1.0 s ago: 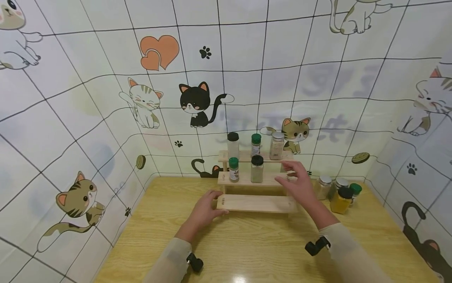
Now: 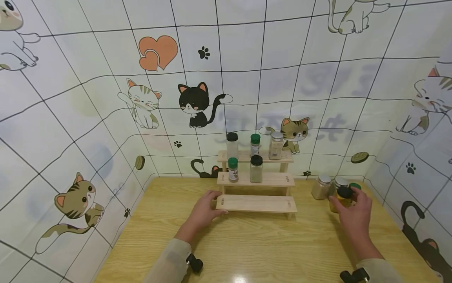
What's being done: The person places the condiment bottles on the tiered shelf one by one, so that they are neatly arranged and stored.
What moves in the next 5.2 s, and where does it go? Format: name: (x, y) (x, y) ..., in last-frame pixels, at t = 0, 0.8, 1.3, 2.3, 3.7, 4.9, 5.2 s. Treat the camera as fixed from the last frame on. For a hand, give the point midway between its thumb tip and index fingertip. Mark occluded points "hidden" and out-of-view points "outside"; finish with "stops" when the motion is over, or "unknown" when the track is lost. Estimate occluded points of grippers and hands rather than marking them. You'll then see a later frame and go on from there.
black-lidded jar of yellow powder: (340, 199) (339, 201) (338, 197) (314, 178) (279, 171) stops
right hand: (346, 192) (344, 194) (339, 190) (313, 173) (278, 164) (290, 168) (311, 170)

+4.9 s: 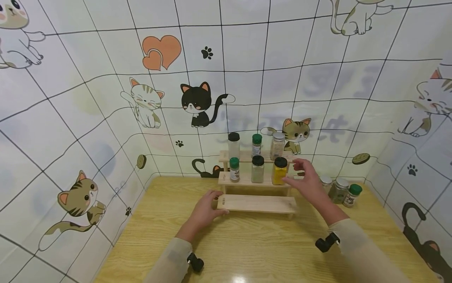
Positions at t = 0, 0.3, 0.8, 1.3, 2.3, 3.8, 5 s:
silver-lidded jar of beige powder: (325, 186) (325, 186) (325, 186) (323, 187) (324, 180) (275, 194) (237, 195)
right hand: (291, 169) (312, 171) (322, 176) (323, 182) (322, 176) (273, 186) (235, 189)

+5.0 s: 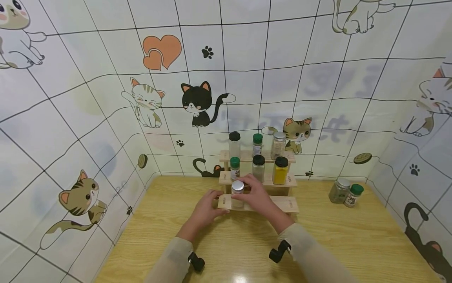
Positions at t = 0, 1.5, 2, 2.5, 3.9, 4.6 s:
silver-lidded jar of green herbs: (340, 190) (340, 190) (340, 190) (341, 190) (332, 182) (312, 191)
right hand: (235, 188) (255, 194) (308, 185) (339, 181) (332, 179) (311, 187)

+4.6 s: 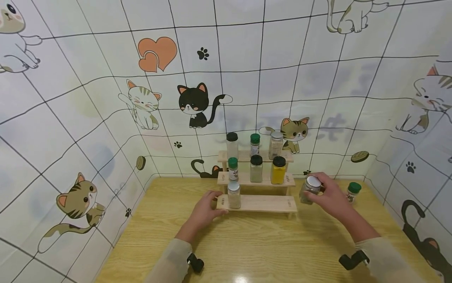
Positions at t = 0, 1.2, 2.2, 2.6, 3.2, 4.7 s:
silver-lidded jar of green herbs: (309, 190) (268, 195) (257, 195) stops
right hand: (308, 186) (267, 192) (256, 192) (259, 192) (316, 190) (354, 188)

